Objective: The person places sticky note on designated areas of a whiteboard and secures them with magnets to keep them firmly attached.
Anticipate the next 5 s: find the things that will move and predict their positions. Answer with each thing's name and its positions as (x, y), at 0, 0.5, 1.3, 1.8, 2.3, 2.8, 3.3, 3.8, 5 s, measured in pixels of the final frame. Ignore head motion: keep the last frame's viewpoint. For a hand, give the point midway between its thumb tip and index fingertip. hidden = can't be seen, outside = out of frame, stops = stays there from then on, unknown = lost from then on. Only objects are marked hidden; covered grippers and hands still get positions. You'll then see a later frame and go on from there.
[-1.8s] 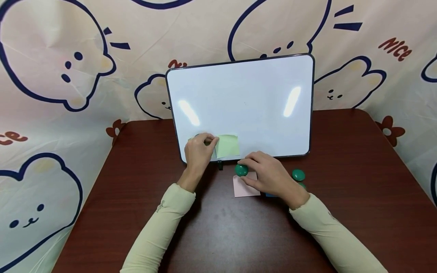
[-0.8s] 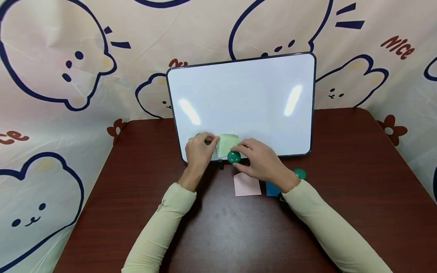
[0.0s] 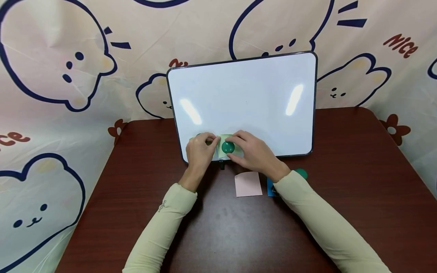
round green magnet: (228, 147) (230, 141) (227, 137) stops
left hand: (213, 137) (213, 137) (213, 138) (213, 138) (212, 137) (211, 138) (225, 157) (225, 167) (231, 176)
right hand: (223, 149) (225, 142) (222, 138) (222, 138) (226, 140) (237, 149) (241, 139) (270, 153) (296, 175)

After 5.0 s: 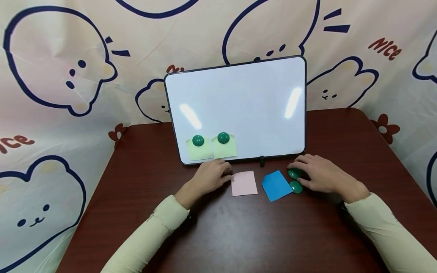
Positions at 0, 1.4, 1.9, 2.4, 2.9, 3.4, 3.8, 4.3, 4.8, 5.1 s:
pink sticky note: (244, 184) (240, 183) (241, 183) (241, 183) (237, 172) (246, 169) (245, 163) (244, 155) (250, 148) (250, 146)
left hand: (227, 175) (228, 173) (229, 174) (230, 172) (226, 163) (233, 159) (232, 154) (232, 148) (235, 141) (235, 138)

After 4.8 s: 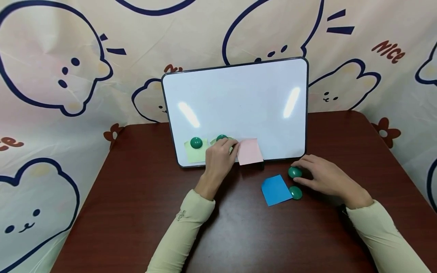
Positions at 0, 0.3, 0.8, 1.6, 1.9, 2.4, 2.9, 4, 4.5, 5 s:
round green magnet: (294, 173) (293, 173) (294, 173) (294, 173) (294, 172) (288, 171) (287, 161) (272, 156) (266, 154) (260, 149)
right hand: (289, 174) (289, 175) (289, 175) (289, 174) (289, 174) (283, 172) (282, 165) (267, 159) (261, 156) (255, 151)

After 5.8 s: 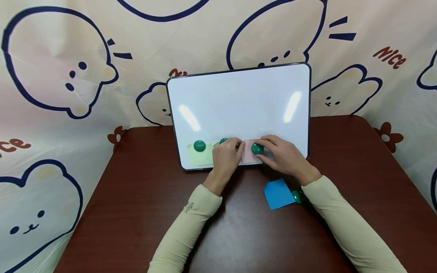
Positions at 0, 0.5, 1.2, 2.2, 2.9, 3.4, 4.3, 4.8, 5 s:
round green magnet: (257, 149) (255, 145) (253, 143) stops
blue sticky note: (279, 194) (279, 194) (279, 194) (279, 194) (279, 194) (279, 194) (272, 186) (268, 174) (267, 175)
left hand: (238, 143) (239, 143) (239, 142) (238, 142) (246, 163) (260, 182) (259, 175) (252, 168) (250, 168)
right hand: (251, 151) (250, 148) (249, 145) (249, 143) (266, 157) (282, 175) (290, 197) stops

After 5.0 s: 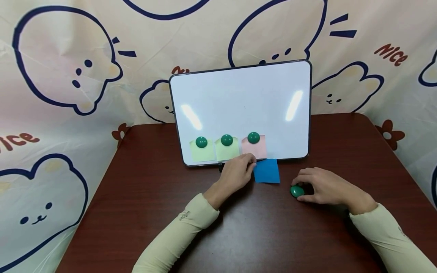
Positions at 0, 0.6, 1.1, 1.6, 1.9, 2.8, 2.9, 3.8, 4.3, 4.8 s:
blue sticky note: (267, 171) (262, 171) (263, 171) (263, 170) (265, 169) (267, 167) (267, 167) (273, 157) (275, 155) (277, 153)
left hand: (251, 164) (248, 164) (249, 163) (250, 162) (251, 161) (254, 156) (254, 155) (258, 150) (260, 148) (262, 146)

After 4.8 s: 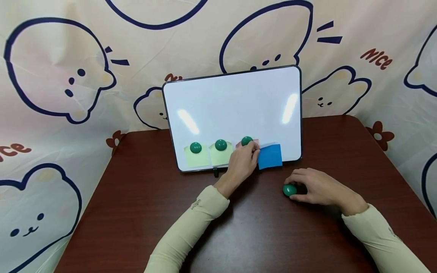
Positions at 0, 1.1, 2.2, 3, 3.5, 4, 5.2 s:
blue sticky note: (270, 156) (273, 151) (274, 147) (274, 148) (273, 147) stops
round green magnet: (290, 190) (290, 190) (290, 189) (290, 186) (287, 177) (284, 169) (275, 154)
left hand: (255, 149) (258, 145) (259, 140) stops
right hand: (283, 192) (284, 191) (283, 191) (283, 187) (282, 179) (279, 172) (270, 156)

